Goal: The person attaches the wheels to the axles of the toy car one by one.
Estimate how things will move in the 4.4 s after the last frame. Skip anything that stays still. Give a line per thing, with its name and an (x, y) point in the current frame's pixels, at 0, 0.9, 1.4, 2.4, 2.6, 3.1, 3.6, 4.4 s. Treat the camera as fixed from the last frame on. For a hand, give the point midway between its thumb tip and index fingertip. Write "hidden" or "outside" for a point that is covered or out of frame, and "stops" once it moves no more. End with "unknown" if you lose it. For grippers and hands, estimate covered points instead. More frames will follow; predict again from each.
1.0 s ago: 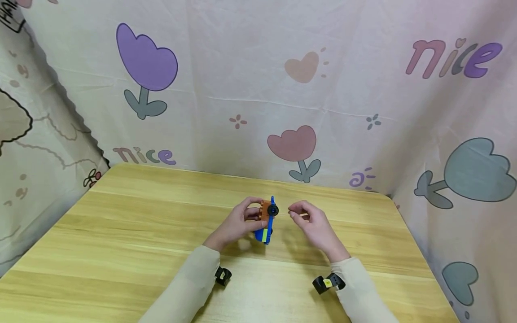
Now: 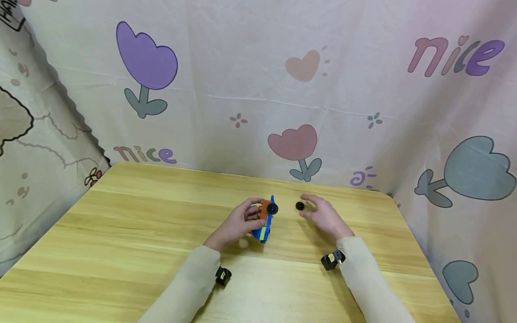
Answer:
black toy wheel: (300, 206) (302, 205) (303, 206) (306, 211) (305, 212) (304, 216) (300, 219) (295, 223)
right hand: (297, 205) (295, 207) (297, 208) (301, 213) (299, 214) (298, 218) (294, 221) (290, 226)

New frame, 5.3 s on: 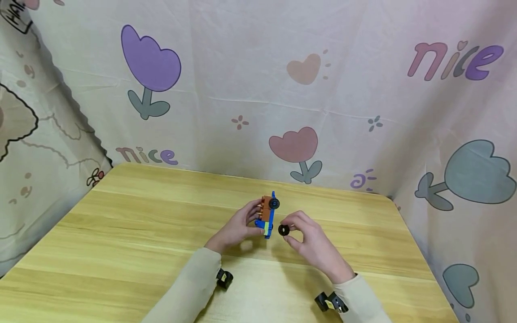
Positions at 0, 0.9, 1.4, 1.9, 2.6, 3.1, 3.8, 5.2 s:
black toy wheel: (284, 230) (276, 230) (274, 231) (273, 231) (273, 229) (273, 229) (274, 230) (267, 234)
right hand: (277, 234) (269, 234) (268, 235) (266, 235) (269, 228) (270, 230) (270, 232) (288, 216)

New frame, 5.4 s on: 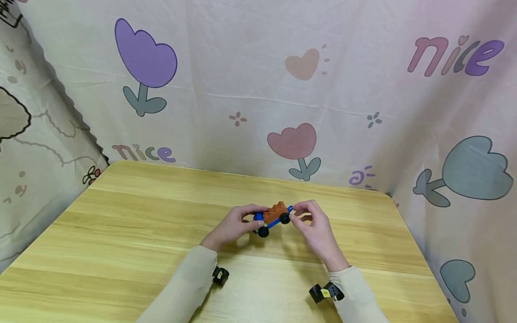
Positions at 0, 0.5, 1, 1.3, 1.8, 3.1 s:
blue and orange toy truck: (272, 217) (273, 223) (272, 225) (273, 223) (272, 218) (267, 201)
black toy wheel: (263, 232) (260, 235) (257, 236) (258, 232) (258, 225) (255, 207)
left hand: (262, 217) (261, 223) (260, 224) (256, 220) (249, 216) (247, 199)
right hand: (286, 214) (280, 217) (279, 223) (281, 223) (282, 220) (275, 202)

